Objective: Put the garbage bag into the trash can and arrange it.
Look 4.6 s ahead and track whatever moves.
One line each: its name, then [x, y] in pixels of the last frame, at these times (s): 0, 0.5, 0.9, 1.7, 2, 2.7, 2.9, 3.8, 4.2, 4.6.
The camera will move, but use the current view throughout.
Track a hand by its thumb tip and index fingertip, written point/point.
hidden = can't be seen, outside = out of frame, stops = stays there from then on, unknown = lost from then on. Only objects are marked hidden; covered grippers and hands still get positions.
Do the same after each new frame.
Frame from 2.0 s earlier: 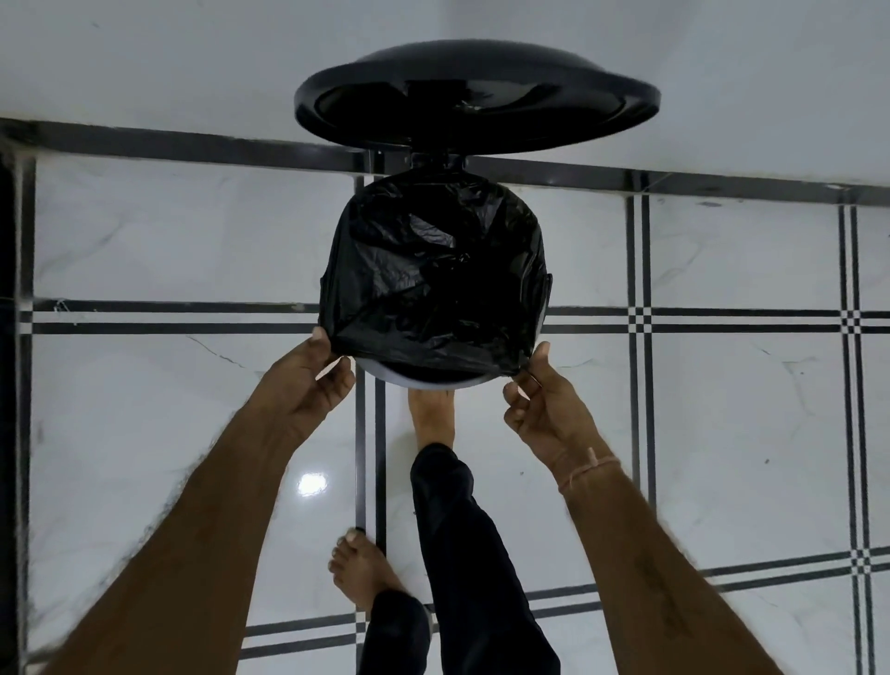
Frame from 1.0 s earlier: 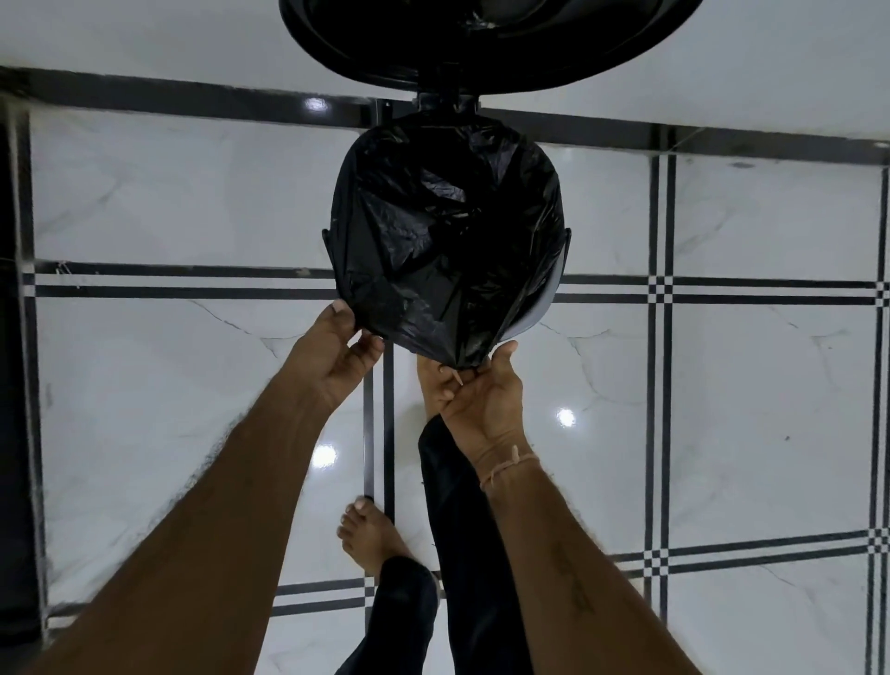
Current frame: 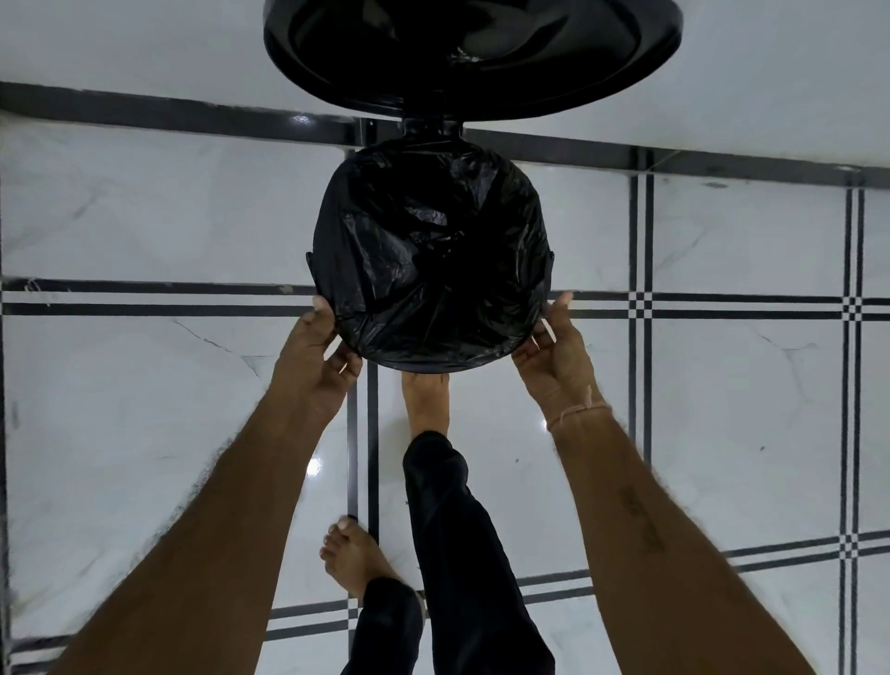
left hand: [326, 293]/[341, 302] [315, 280]/[338, 291] [302, 235]/[317, 256] [359, 149]/[359, 175] [365, 160]/[354, 200] [322, 213]/[334, 231] [331, 217]/[339, 243] [314, 294]/[344, 290] [370, 349]/[389, 350] [395, 351]/[396, 350]
right hand: [558, 295]/[528, 302] [550, 279]/[523, 291] [552, 251]/[537, 267] [505, 145]/[503, 170] [491, 161]/[491, 186] [529, 205]/[519, 232] [521, 217]/[511, 236] [544, 289]/[514, 294] [517, 336]/[492, 335] [499, 338]/[484, 334]

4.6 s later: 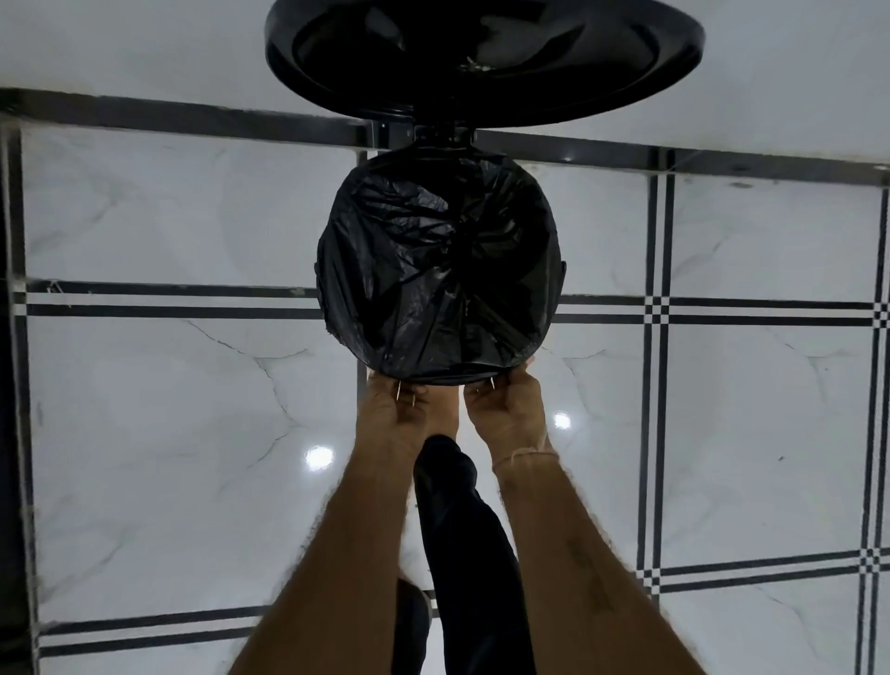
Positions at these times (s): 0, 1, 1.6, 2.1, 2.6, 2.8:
left hand: [403, 361]/[404, 360] [339, 324]/[361, 317] stops
right hand: [508, 349]/[493, 346] [411, 281]/[409, 283] [377, 209]/[383, 218] [461, 190]/[460, 200] [484, 248]/[474, 264] [477, 253]/[471, 278]

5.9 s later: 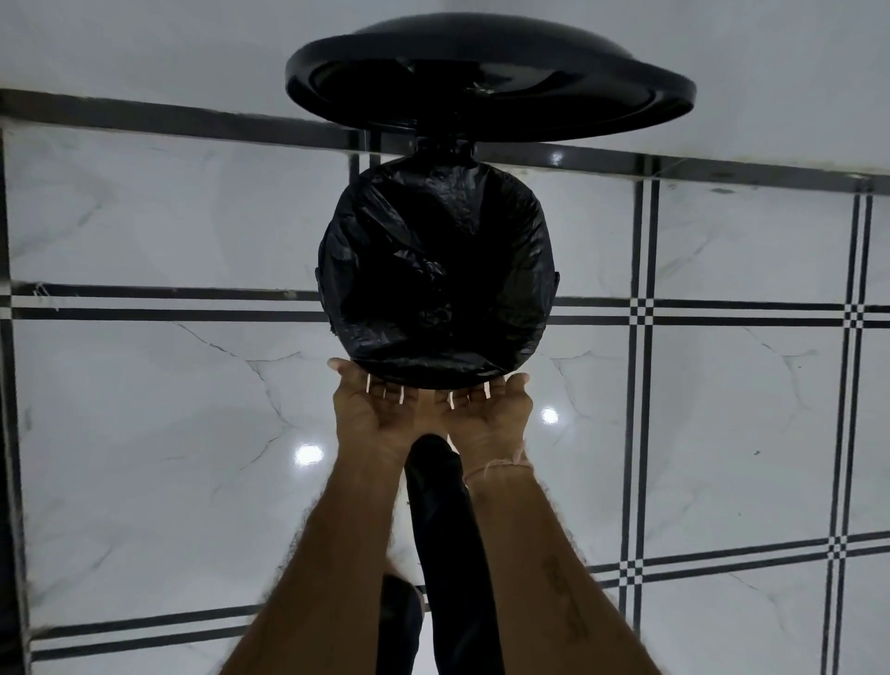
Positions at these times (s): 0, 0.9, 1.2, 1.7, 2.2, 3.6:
black garbage bag: [438, 271] [433, 272] [436, 275] [436, 275] [435, 278] [444, 297]
black trash can lid: [489, 78] [489, 78] [489, 78] [489, 78] [489, 78] [481, 130]
left hand: [349, 342]/[385, 343] [320, 283]/[337, 288] [315, 275]/[326, 261] [333, 204]/[351, 211] [402, 152]/[389, 179] [334, 84]/[343, 103]
right hand: [515, 365]/[486, 350] [557, 260]/[548, 273] [559, 217]/[538, 248] [526, 187]/[516, 204] [474, 159]/[474, 172] [603, 101]/[595, 128]

